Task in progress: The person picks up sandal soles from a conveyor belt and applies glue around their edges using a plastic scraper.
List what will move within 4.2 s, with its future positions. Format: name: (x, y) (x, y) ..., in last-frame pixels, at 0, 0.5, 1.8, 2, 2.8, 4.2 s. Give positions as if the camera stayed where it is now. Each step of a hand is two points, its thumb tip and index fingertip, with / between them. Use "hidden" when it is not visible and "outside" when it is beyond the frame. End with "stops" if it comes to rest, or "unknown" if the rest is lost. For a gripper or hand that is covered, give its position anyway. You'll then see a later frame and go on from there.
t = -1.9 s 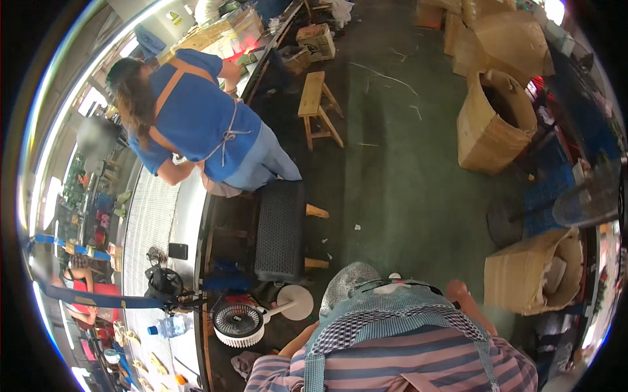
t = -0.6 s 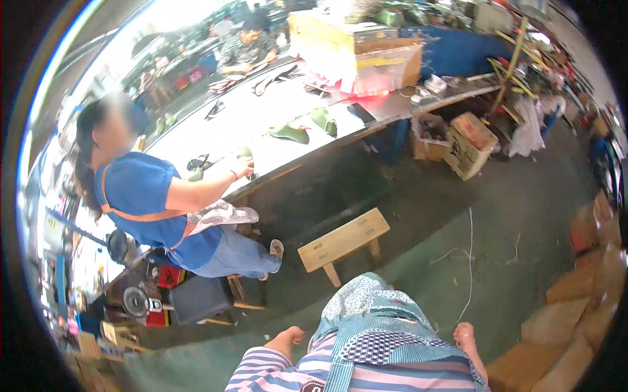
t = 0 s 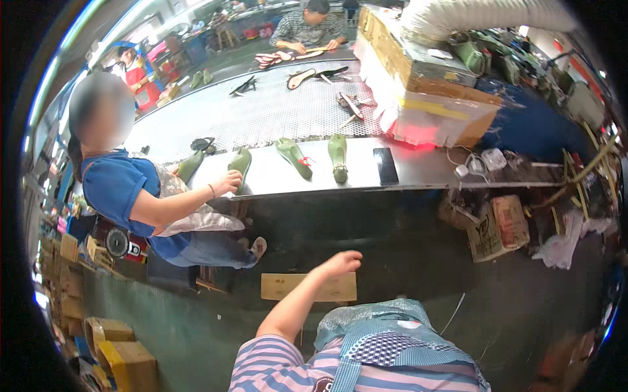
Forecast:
left hand: (358, 263)/(360, 256) (308, 201)/(299, 193) (285, 115)/(283, 111) (288, 111)/(286, 106) (239, 85)/(233, 79) (345, 35)/(363, 37)
right hand: (434, 332)/(433, 331) (442, 232)/(441, 228) (430, 198)/(427, 212) (433, 197)/(426, 211) (433, 204)/(425, 218) (444, 196)/(439, 212)

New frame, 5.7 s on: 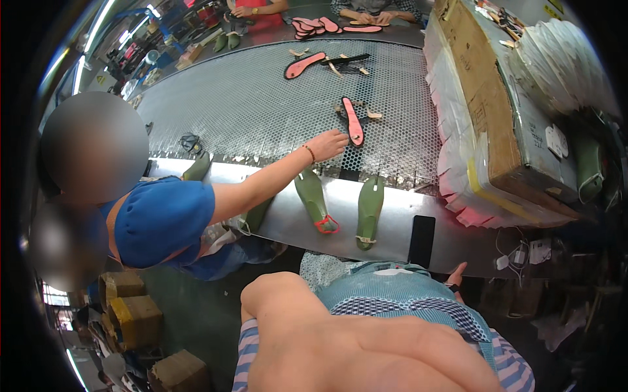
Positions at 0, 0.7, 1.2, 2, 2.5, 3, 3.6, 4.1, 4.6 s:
left hand: outside (381, 282)/(395, 288) (382, 275)/(395, 258) (386, 275)/(399, 269) (386, 279)/(382, 275) (396, 271)/(400, 266) (396, 277)/(410, 257) (409, 264)/(417, 256) (405, 259)/(409, 261)
right hand: (465, 270)/(456, 274) (470, 262)/(455, 263) (470, 261)/(458, 264) (467, 253)/(454, 258) (468, 251)/(454, 256) (469, 256)/(455, 261) (461, 256)/(448, 264) (468, 267)/(455, 274) (468, 268)/(454, 274)

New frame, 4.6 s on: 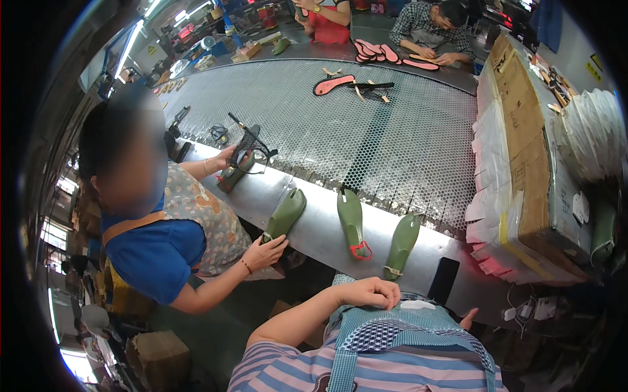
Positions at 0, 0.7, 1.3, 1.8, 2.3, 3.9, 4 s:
left hand: (386, 306)/(390, 309) (399, 339)/(395, 332) (374, 384)/(370, 385) outside outside (83, 321)/(88, 333) (81, 314)/(86, 326)
right hand: (465, 321)/(450, 324) (478, 303)/(463, 303) (479, 301)/(461, 312) (479, 300)/(462, 308) (416, 357)/(416, 360) (276, 334)/(282, 336) (275, 338)/(282, 339)

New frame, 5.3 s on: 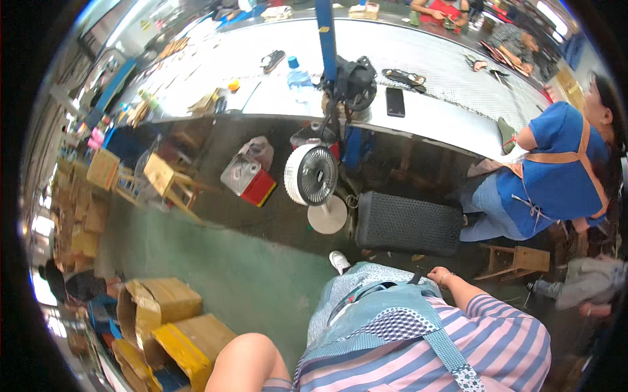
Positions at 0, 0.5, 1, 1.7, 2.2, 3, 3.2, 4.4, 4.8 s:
black sandal with pink sole: (404, 78) (404, 78) (404, 78) (404, 78) (404, 78) (404, 78) (404, 78) (471, 97) (224, 139)
right hand: (427, 275)/(429, 276) (386, 222)/(389, 223) (70, 157)/(83, 168) unknown

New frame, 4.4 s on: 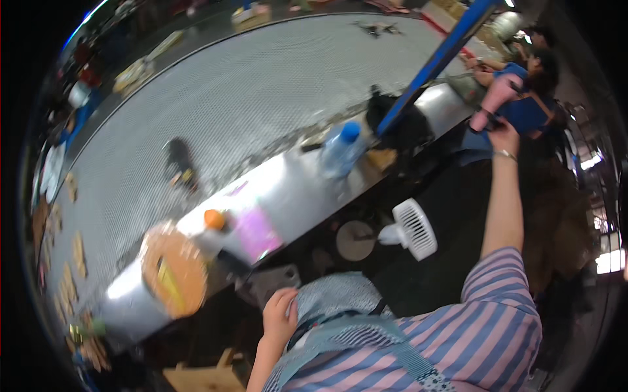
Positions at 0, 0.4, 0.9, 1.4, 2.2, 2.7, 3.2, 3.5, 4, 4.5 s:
black sandal with pink sole: (495, 102) (310, 308) (230, 356) (171, 344) (122, 266) (122, 233) (131, 236) (130, 253) (128, 264) (138, 254)
yellow plastic glue scraper: (169, 284) (169, 284) (169, 284) (169, 284) (165, 267) (188, 252) (201, 238) (194, 254) (179, 289) (210, 243)
left hand: (295, 301)/(296, 293) (255, 361)/(265, 348) (204, 389)/outside (160, 361)/(165, 348) (110, 270)/(116, 261) (111, 232)/(115, 233) (119, 236)/(125, 234) (116, 254)/(123, 254) (114, 263)/(120, 265) (136, 256)/(139, 248)
right hand: (501, 117)/(500, 113) (333, 314)/(327, 318) (237, 359)/(232, 364) (173, 350)/(167, 350) (186, 294)/(185, 286) (201, 277)/(198, 273) (202, 265)/(204, 261) (203, 255)/(204, 250) (192, 282)/(194, 276) (226, 228)/(227, 224)

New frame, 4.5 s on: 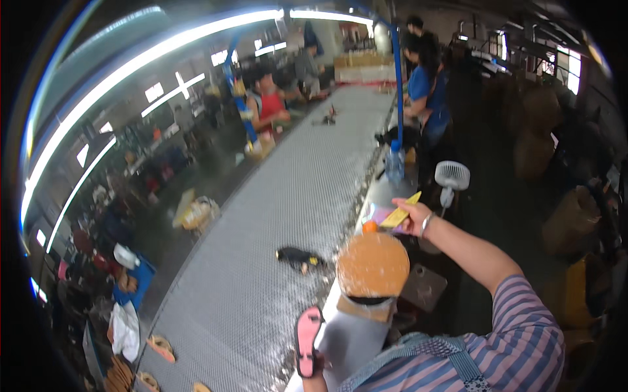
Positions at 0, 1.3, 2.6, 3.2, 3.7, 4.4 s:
black sandal with pink sole: (308, 340) (312, 345) (316, 332) (318, 328) (320, 326) (312, 315)
yellow plastic glue scraper: (401, 211) (393, 279) (398, 274) (398, 270) (401, 265) (405, 256)
left hand: (310, 337)/(308, 331) (299, 353)/(309, 346) (304, 341)/(315, 334) (301, 338)/(320, 329) (304, 339)/(324, 329) (299, 324)/(303, 316)
right hand: (403, 198)/(399, 200) (392, 277)/(387, 276) (397, 271)/(390, 270) (397, 265)/(390, 265) (398, 260)/(392, 261) (402, 251)/(398, 251)

